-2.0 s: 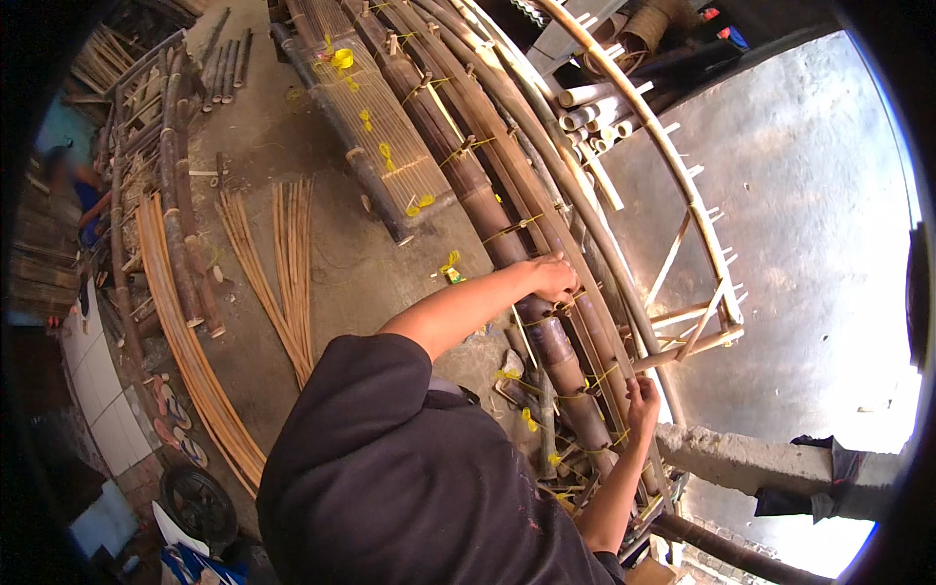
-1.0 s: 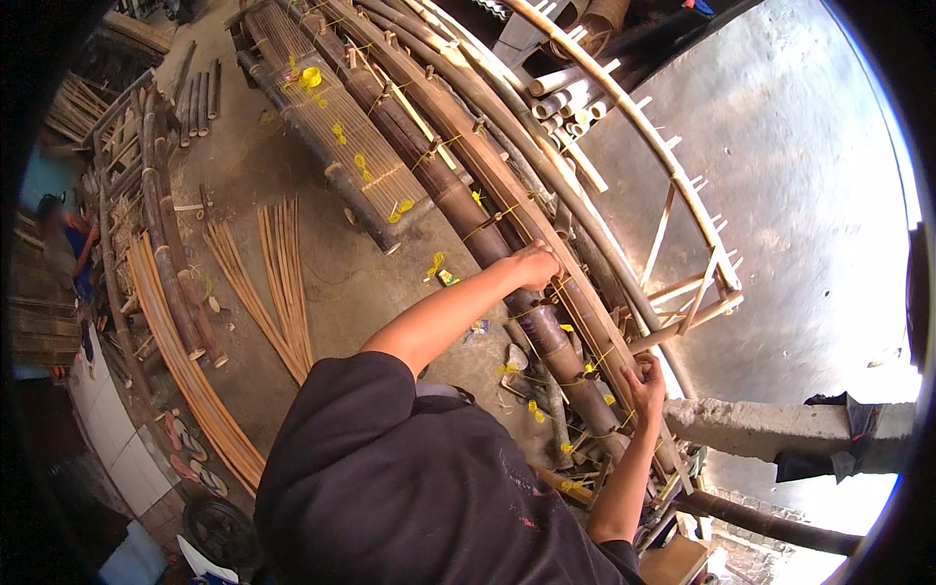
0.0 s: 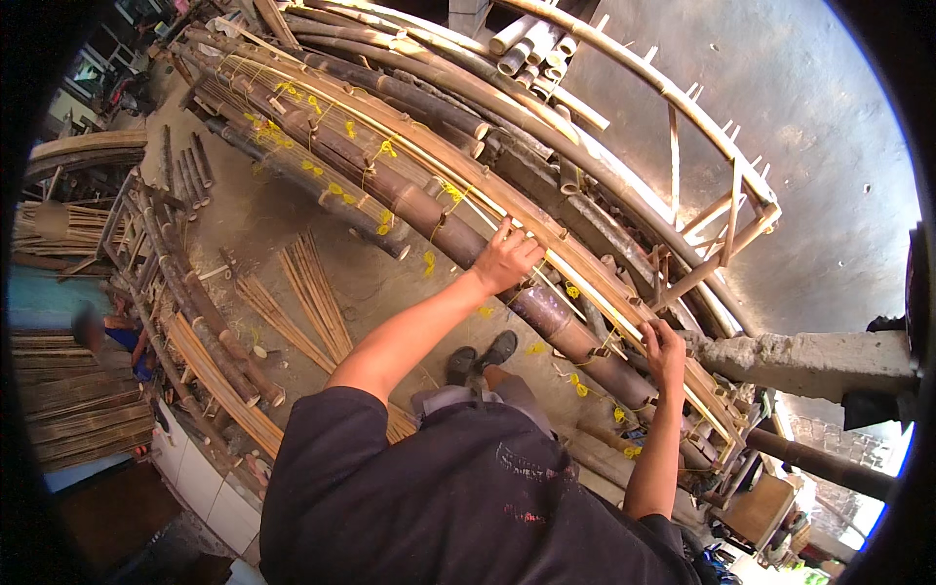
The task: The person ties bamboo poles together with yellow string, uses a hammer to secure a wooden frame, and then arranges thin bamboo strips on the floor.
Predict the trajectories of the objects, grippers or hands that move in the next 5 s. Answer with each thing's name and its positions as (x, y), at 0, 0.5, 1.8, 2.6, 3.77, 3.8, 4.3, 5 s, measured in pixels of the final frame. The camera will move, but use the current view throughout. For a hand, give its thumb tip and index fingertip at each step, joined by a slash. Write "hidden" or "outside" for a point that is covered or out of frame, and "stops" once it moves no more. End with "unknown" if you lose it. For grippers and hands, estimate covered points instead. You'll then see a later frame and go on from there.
thin bamboo strip: (548, 259) (530, 246) (476, 349) (461, 457) (492, 517) (491, 522) (491, 466) (494, 424)
left hand: (533, 255)/(541, 246) (525, 256)/(524, 243) (495, 421)/(490, 406) (527, 453)/(531, 445) (551, 558)/(546, 553) (552, 560)/(548, 555) (571, 563)/(573, 561) (485, 475)/(480, 476)
right hand: (646, 325)/(647, 325) (628, 326)/(636, 323) (550, 441)/(545, 402) (555, 511)/(545, 484) (572, 536)/(570, 525) (571, 539)/(569, 529) (568, 511)/(564, 503) (538, 455)/(536, 447)

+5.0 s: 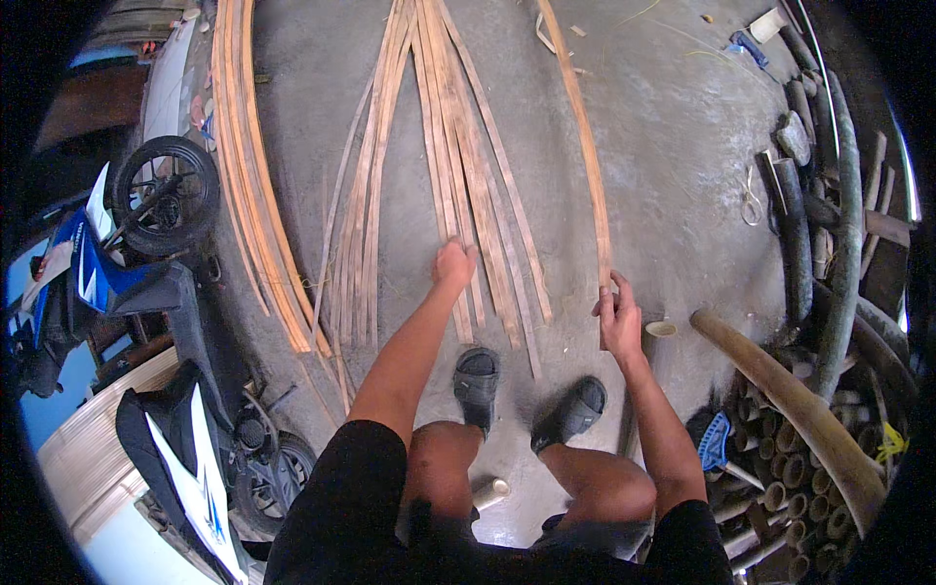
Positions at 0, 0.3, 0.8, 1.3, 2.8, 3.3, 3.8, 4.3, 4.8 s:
thin bamboo strip: (588, 146) (568, 114) (599, 108) (563, 115) (572, 178) (577, 167) (577, 152) (591, 145) (596, 142)
thin bamboo strip: (436, 154) (439, 125) (509, 91) (543, 110) (558, 176) (562, 163) (544, 134) stops
left hand: (469, 251)/(461, 247) (455, 228)/(441, 222) (527, 188)/(527, 177) (556, 256)/(558, 254) (567, 265)/(569, 261) (567, 259)/(568, 257) (544, 231)/(548, 231) (547, 228)/(550, 234) (557, 257)/(557, 246)
right hand: (605, 291)/(612, 273) (587, 263)/(591, 250) (598, 302)/(604, 284) (569, 321)/(580, 302) (573, 321)/(568, 311) (573, 317)/(573, 306) (574, 320)/(591, 298) (582, 327)/(601, 306) (588, 321)/(593, 308)

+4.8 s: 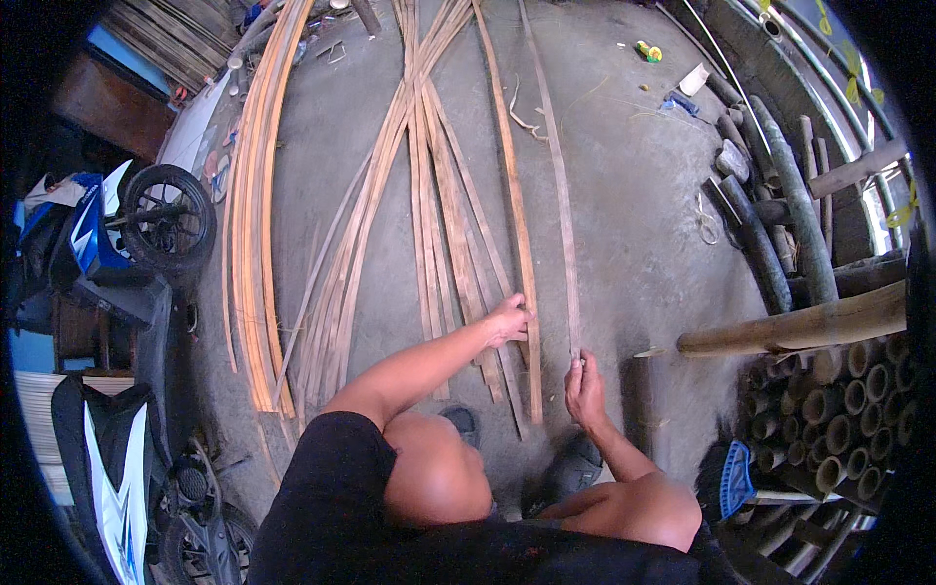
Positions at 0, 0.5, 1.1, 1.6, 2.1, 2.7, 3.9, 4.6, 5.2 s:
thin bamboo strip: (562, 187) (554, 201) (543, 182) (545, 179) (535, 185) (542, 184) (536, 212) (540, 228) (537, 212)
thin bamboo strip: (515, 190) (522, 200) (516, 184) (519, 180) (516, 185) (515, 184) (528, 214) (534, 231) (495, 193)
left hand: (536, 312)/(535, 305) (536, 315)/(536, 310) (531, 310)/(530, 305) (532, 309)/(522, 290) (531, 315)/(517, 291) (525, 304)/(527, 301) (540, 317)/(542, 316) (540, 314)/(542, 313) (498, 283)/(500, 284)
right hand: (574, 364)/(577, 353) (571, 373)/(572, 363) (562, 372)/(568, 356) (561, 373)/(567, 358) (550, 384)/(564, 367) (557, 381)/(564, 365) (549, 372)/(550, 358) (554, 369)/(545, 364) (562, 371)/(568, 361)

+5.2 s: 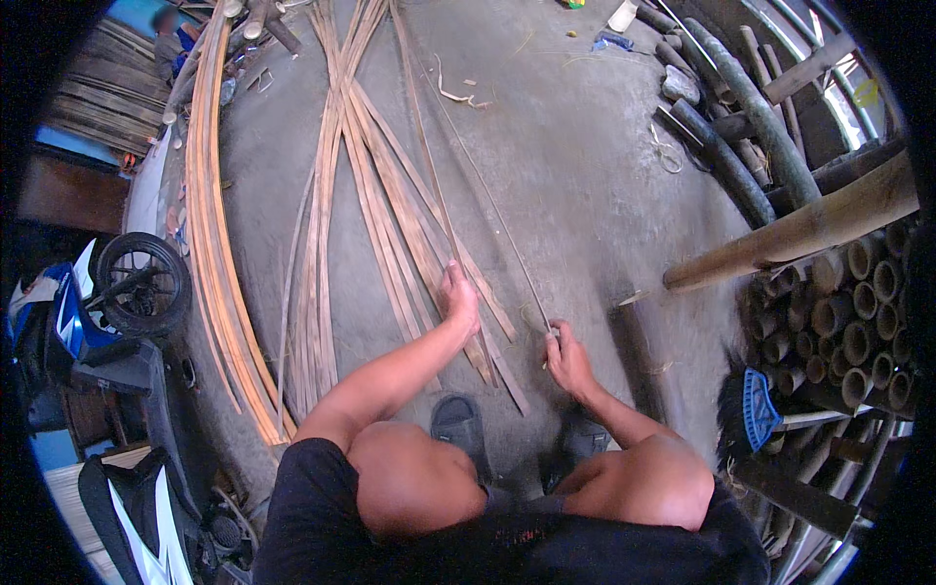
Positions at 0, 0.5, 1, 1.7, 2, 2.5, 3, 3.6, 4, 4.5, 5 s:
thin bamboo strip: (483, 183) (490, 182) (490, 190) (501, 208) (498, 205) (487, 188) (483, 154) stops
thin bamboo strip: (434, 175) (474, 187) (477, 194) (491, 210) (489, 207) (478, 191) (473, 162) stops
thin bamboo strip: hidden hidden hidden hidden hidden hidden hidden (329, 209) (319, 182) (486, 141) (499, 157)
left hand: (463, 264)/(467, 264) (511, 288)/(510, 284) (514, 293)/(515, 290) (519, 292)/(521, 290) (518, 293)/(517, 290) (523, 295)/(522, 291) (448, 246)/(434, 242) (332, 314)/(325, 316) (335, 268)/(341, 264) (515, 250)/(517, 245) (539, 311)/(535, 277)
right hand: (548, 337)/(552, 325) (545, 341)/(545, 334) (544, 343)/(546, 335) (544, 335)/(533, 332) (539, 337)/(532, 335) (536, 343)/(533, 333) (552, 337)/(563, 312) (540, 341)/(540, 319) (523, 339)/(524, 319) (557, 330)/(558, 313) (570, 339)/(572, 319)

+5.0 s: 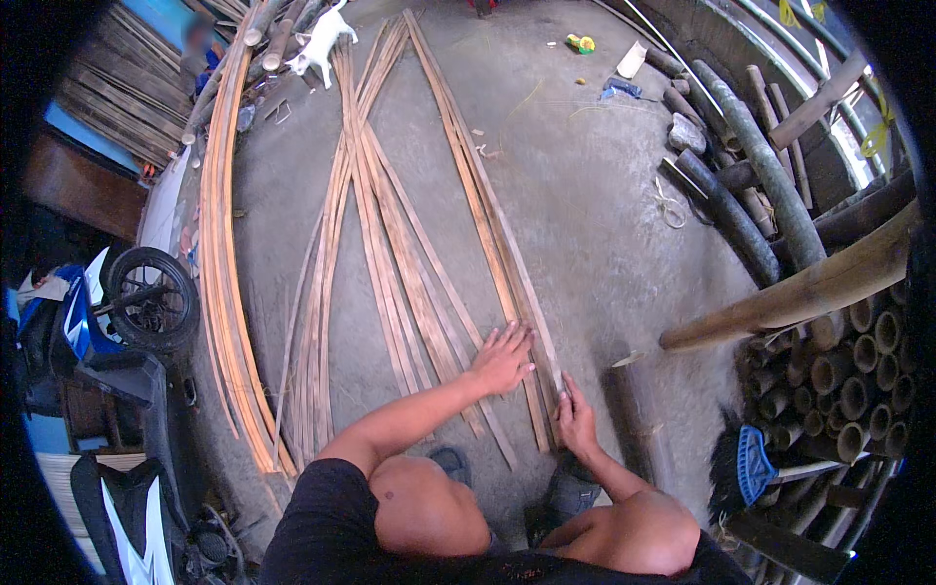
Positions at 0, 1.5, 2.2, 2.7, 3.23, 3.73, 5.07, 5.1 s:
thin bamboo strip: (484, 212) (484, 212) (487, 224) (475, 223) (481, 224) (477, 236) stops
thin bamboo strip: (475, 215) (475, 215) (475, 215) (475, 215) (472, 228) (477, 232) (462, 245) (463, 244)
thin bamboo strip: (499, 212) (503, 221) (500, 226) (500, 226) (500, 226) (502, 229) (487, 241) (487, 240)
right hand: (563, 396)/(565, 376) (554, 395)/(557, 369) (542, 407)/(544, 384) (538, 418)/(542, 391) (521, 408)/(524, 388) (548, 397)/(557, 376) (526, 396)/(527, 389) (526, 394)/(527, 387)

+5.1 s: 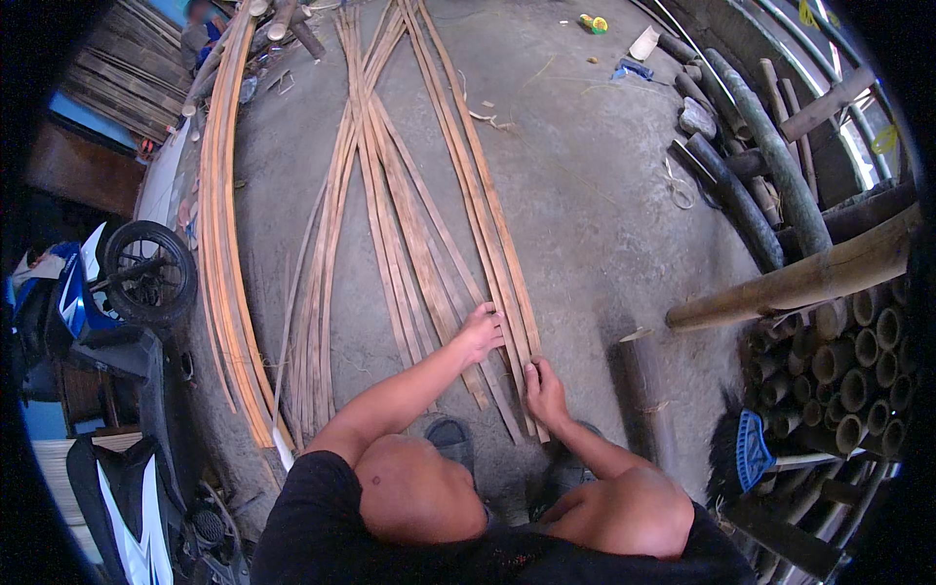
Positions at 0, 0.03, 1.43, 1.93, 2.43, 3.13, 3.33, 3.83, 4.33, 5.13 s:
thin bamboo strip: (483, 208) (483, 208) (491, 246) (511, 199) (508, 187) (505, 190) (497, 182) stops
thin bamboo strip: (471, 212) (471, 211) (480, 249) (477, 208) (485, 191) stops
thin bamboo strip: (497, 208) (498, 206) (490, 189) stops
thin bamboo strip: hidden hidden hidden hidden hidden (376, 216) (376, 216) (376, 216) (379, 210) (511, 169)
left hand: (504, 314)/(502, 307) (504, 313)/(502, 306) (502, 304)/(505, 307) (514, 316)/(515, 314) (525, 303)/(519, 306) (527, 322)/(525, 287) (534, 327)/(531, 289) (506, 301)/(498, 270) (398, 283)/(387, 281) (528, 275)/(518, 252)
right hand: (531, 367)/(531, 360) (531, 365)/(531, 358) (528, 356)/(526, 350) (558, 354)/(569, 332) (558, 359)/(565, 338) (553, 350)/(556, 330) (552, 349)/(555, 329) (557, 349)/(566, 326) (545, 351)/(551, 328) (567, 346)/(572, 327)

